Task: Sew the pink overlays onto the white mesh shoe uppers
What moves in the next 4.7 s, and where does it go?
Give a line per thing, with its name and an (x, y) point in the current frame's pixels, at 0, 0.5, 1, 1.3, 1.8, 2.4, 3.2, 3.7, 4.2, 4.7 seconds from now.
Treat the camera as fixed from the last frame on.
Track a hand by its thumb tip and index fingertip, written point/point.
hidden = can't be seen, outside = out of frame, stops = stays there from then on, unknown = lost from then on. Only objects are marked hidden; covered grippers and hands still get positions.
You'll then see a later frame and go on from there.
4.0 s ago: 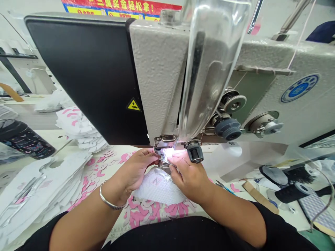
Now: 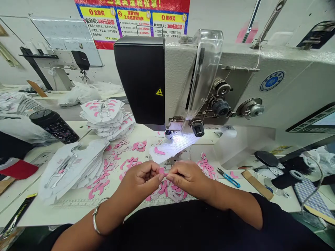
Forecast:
white mesh shoe upper: (172, 146) (170, 151) (170, 153) (170, 153) (170, 153) (168, 153) (169, 154) (170, 153) (171, 151) (172, 152)
curved pink overlay: (164, 174) (170, 146) (170, 148) (171, 148) (170, 147) (170, 146) (172, 147) (173, 146) (174, 142) (174, 141)
left hand: (164, 173)/(161, 178) (168, 143)/(166, 146) (167, 145)/(165, 149) (167, 145)/(166, 149) (168, 145)/(165, 149) (170, 146)/(170, 147) (174, 141)/(171, 145) (173, 143)/(174, 143) stops
right hand: (167, 177)/(171, 181) (180, 152)/(176, 145) (182, 154)/(176, 149) (182, 153)/(175, 149) (181, 151)/(172, 147) (181, 151)/(174, 148) (183, 150)/(174, 148) (183, 148)/(176, 148) (183, 145)/(176, 144) (184, 144)/(177, 148)

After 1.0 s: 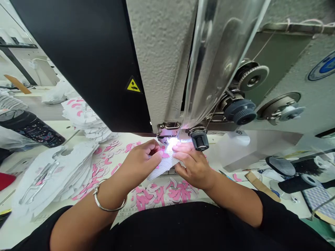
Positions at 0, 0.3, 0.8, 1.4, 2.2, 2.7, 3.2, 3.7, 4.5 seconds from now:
curved pink overlay: (165, 155) (166, 155) (164, 155) (165, 154) (166, 154) (168, 153) (169, 149) (170, 147) (169, 145)
left hand: (161, 152)/(159, 157) (161, 152)/(160, 157) (162, 152)/(159, 157) (165, 153)/(164, 154) (169, 148)/(166, 152) (169, 150)/(169, 149) (169, 148)/(167, 147) (167, 149)/(168, 146) (163, 149)/(159, 153)
right hand: (179, 162)/(172, 157) (179, 161)/(170, 157) (178, 159)/(167, 156) (178, 159)/(169, 157) (180, 158)/(169, 157) (180, 156)/(171, 156) (180, 153)/(171, 152) (181, 151)/(173, 155) (181, 153)/(172, 150)

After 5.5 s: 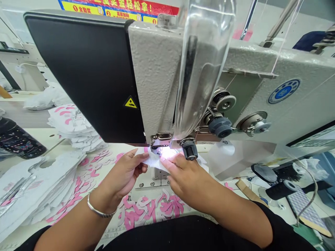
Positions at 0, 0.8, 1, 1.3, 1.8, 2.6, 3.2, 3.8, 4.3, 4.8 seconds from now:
white mesh shoe upper: (160, 160) (160, 158) (160, 157) (158, 155) (161, 180) (159, 180) (162, 179) (159, 180) stops
curved pink overlay: hidden hidden hidden hidden (163, 174) (159, 186) (161, 188) (159, 188) stops
left hand: (150, 154)/(146, 157) (153, 151)/(151, 154) (152, 150)/(150, 153) (148, 147)/(147, 149) (154, 208)/(160, 199) (148, 218)/(155, 209) (70, 205)/(70, 207) (71, 206)/(74, 204) (74, 200)/(77, 189) (113, 180)/(108, 186)
right hand: (172, 175)/(162, 163) (167, 172)/(161, 163) (168, 171)/(161, 162) (169, 170)/(162, 161) (172, 168)/(169, 167) (175, 170)/(167, 166) (175, 172)/(167, 168) stops

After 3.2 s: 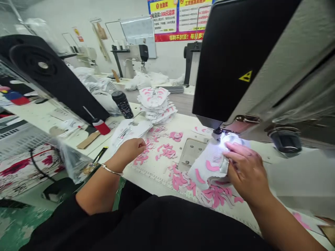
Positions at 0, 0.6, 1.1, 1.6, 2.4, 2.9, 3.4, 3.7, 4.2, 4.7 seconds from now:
curved pink overlay: (211, 167) (210, 166) (212, 164) (211, 164) (211, 167) (211, 167) (210, 166) (209, 166) (208, 160) (207, 160)
curved pink overlay: hidden hidden hidden (169, 144) (219, 145) (219, 146) (218, 145) (219, 146) stops
left hand: (146, 150)/(146, 151) (144, 151)/(144, 151) (146, 149)/(146, 143) (175, 144)/(170, 147) (223, 144)/(214, 146) (222, 146)/(214, 148) (220, 146)/(215, 145) (220, 144)/(214, 144) (228, 142)/(223, 142) (225, 141)/(220, 141)

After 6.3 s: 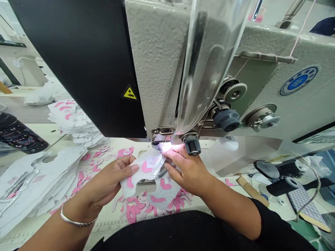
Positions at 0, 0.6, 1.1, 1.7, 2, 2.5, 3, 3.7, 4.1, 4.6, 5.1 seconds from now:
white mesh shoe upper: (154, 171) (153, 169) (154, 167) (155, 167) (154, 169) (154, 172) (157, 173) (162, 176) (163, 173) (163, 177) (163, 181)
curved pink overlay: (147, 169) (142, 159) (141, 152) hidden hidden hidden hidden hidden hidden hidden hidden
curved pink overlay: hidden hidden hidden hidden hidden hidden (201, 156) (198, 156) (175, 162) (165, 158) (164, 161)
left hand: (141, 167)/(144, 162) (134, 154)/(134, 152) (127, 152)/(131, 151) (143, 149)/(147, 146) (147, 156)/(150, 155) (147, 162)/(148, 156) (153, 167)/(147, 166) (158, 164)/(159, 161) (161, 168)/(159, 167) (162, 169)/(161, 168) (161, 168)/(161, 170)
right hand: (167, 164)/(164, 154) (164, 167)/(162, 155) (168, 161)/(164, 154) (165, 166)/(164, 156) (168, 164)/(166, 158) (168, 163)/(165, 157) (200, 154)/(199, 156) (196, 154)/(196, 156) (174, 165)/(175, 165) (167, 156)/(166, 157) (167, 157)/(170, 161)

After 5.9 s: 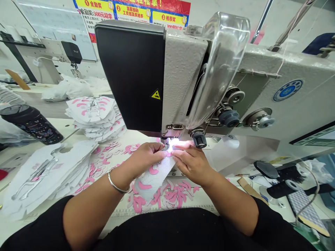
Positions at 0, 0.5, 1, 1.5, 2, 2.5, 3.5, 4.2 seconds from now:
white mesh shoe upper: (158, 171) (161, 162) (162, 162) (164, 156) (164, 157) (165, 156) (173, 150) (172, 150)
curved pink overlay: (167, 153) (167, 152) (169, 152) (170, 148) (171, 149) stops
left hand: (168, 153)/(163, 159) (166, 151)/(164, 149) (167, 149)/(165, 150) (170, 148)/(169, 150) (170, 148)/(168, 150) (167, 148)/(166, 146) (168, 157)/(173, 152) (168, 156)/(172, 152)
right hand: (175, 158)/(171, 154) (173, 155)/(173, 153) (174, 157)/(172, 154) (175, 160)/(173, 153) (178, 158)/(173, 154) (179, 157)/(173, 153) (181, 155)/(175, 149) (182, 156)/(176, 152)

